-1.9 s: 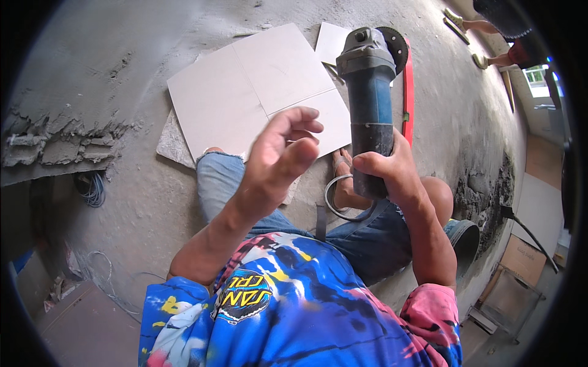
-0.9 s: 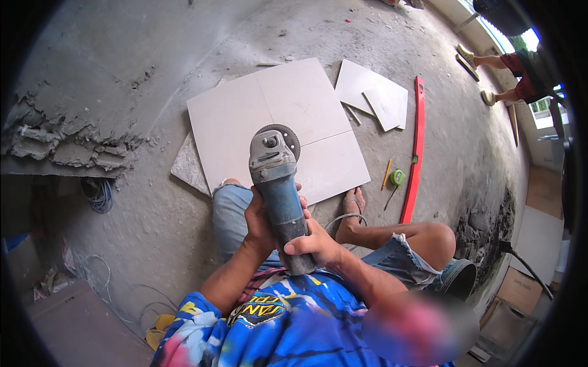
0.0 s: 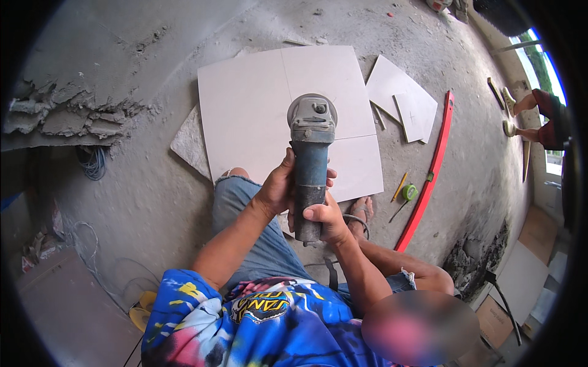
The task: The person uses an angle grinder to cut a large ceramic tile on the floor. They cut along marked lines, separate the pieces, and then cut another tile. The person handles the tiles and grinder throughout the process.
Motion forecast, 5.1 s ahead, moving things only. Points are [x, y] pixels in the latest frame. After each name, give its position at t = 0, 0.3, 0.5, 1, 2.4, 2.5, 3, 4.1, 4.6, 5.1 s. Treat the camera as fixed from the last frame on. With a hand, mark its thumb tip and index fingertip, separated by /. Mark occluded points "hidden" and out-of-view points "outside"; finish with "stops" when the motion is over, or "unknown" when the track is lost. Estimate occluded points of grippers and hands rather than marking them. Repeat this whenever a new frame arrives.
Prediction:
blue and grey angle grinder: [311, 165] [308, 170] [304, 173] [326, 152] [272, 63] stops
left hand: [286, 144]/[326, 159] [278, 148]/[325, 163] [270, 146]/[324, 167] [262, 131]/[262, 127] unknown
right hand: [308, 212]/[293, 197] [305, 225]/[291, 207] [296, 238]/[285, 212] [299, 210]/[309, 189] [266, 84]/[279, 82] [266, 83]/[279, 82] [265, 83]/[278, 83] [264, 83]/[279, 84] stops

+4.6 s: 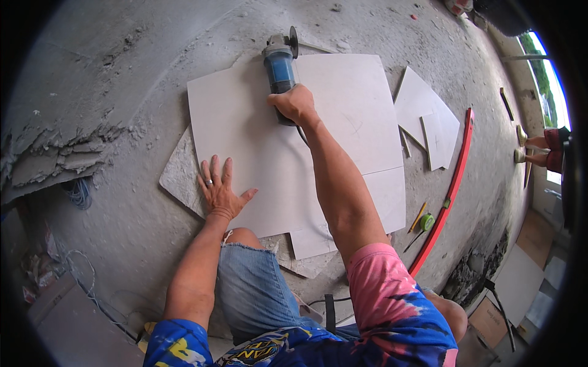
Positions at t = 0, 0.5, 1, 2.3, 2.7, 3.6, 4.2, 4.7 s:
blue and grey angle grinder: [281, 74] [282, 76] [283, 78] [282, 82] [279, 82] [281, 86] stops
right hand: [272, 102]/[287, 101] [273, 104]/[288, 104] [275, 107]/[289, 109] [274, 111]/[289, 112] [272, 111]/[284, 110] [274, 116]/[285, 115] stops

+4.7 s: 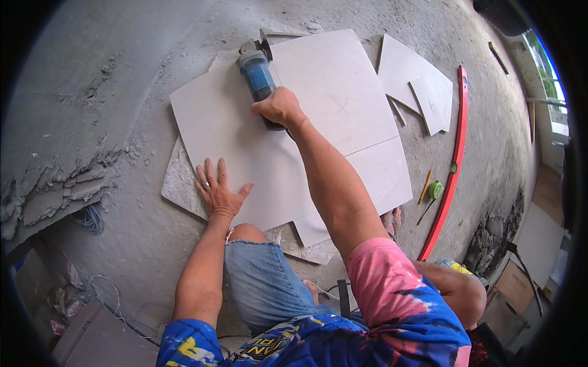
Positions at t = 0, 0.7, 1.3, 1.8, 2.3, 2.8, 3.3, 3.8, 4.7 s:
blue and grey angle grinder: [260, 80] [262, 84] [262, 84] [261, 85] [262, 90] [263, 90] stops
right hand: [257, 111]/[271, 108] [259, 116]/[273, 112] [259, 116]/[272, 113] [260, 116]/[273, 113] [262, 121]/[274, 118] [262, 122]/[274, 118] [262, 122]/[274, 119] [264, 128]/[277, 124] [264, 128]/[277, 124]

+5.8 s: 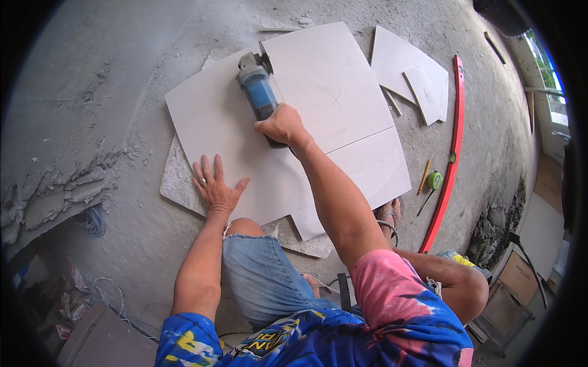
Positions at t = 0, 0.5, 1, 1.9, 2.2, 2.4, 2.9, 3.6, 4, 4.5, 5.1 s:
blue and grey angle grinder: [261, 95] [261, 96] [261, 96] [263, 101] [263, 102] [263, 102] [263, 102] [266, 106] [266, 107] stops
right hand: [261, 128]/[274, 125] [261, 129]/[274, 125] [261, 130]/[274, 126] [265, 135]/[278, 132] [266, 135]/[278, 132] [264, 135]/[277, 132] [264, 136]/[277, 132] [267, 140]/[280, 137] [268, 141]/[280, 138] unknown

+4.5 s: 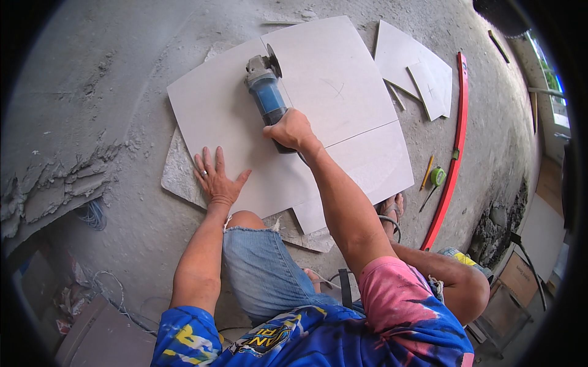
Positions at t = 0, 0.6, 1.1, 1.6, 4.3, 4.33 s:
blue and grey angle grinder: [269, 101] [270, 103] [270, 103] [269, 104] [273, 113] [273, 113]

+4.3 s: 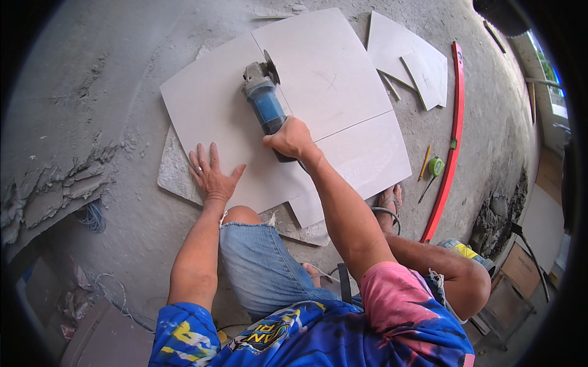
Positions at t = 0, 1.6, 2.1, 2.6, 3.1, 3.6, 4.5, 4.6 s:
blue and grey angle grinder: [266, 107] [271, 113] [270, 114] [273, 117] [273, 119] [274, 119] [276, 124] [276, 125]
right hand: [269, 141]/[283, 137] [272, 148]/[286, 143] [272, 148]/[286, 143] [274, 152]/[288, 146] [275, 154]/[289, 149] [275, 154]/[289, 149] [278, 160]/[291, 154] [278, 160]/[291, 154]

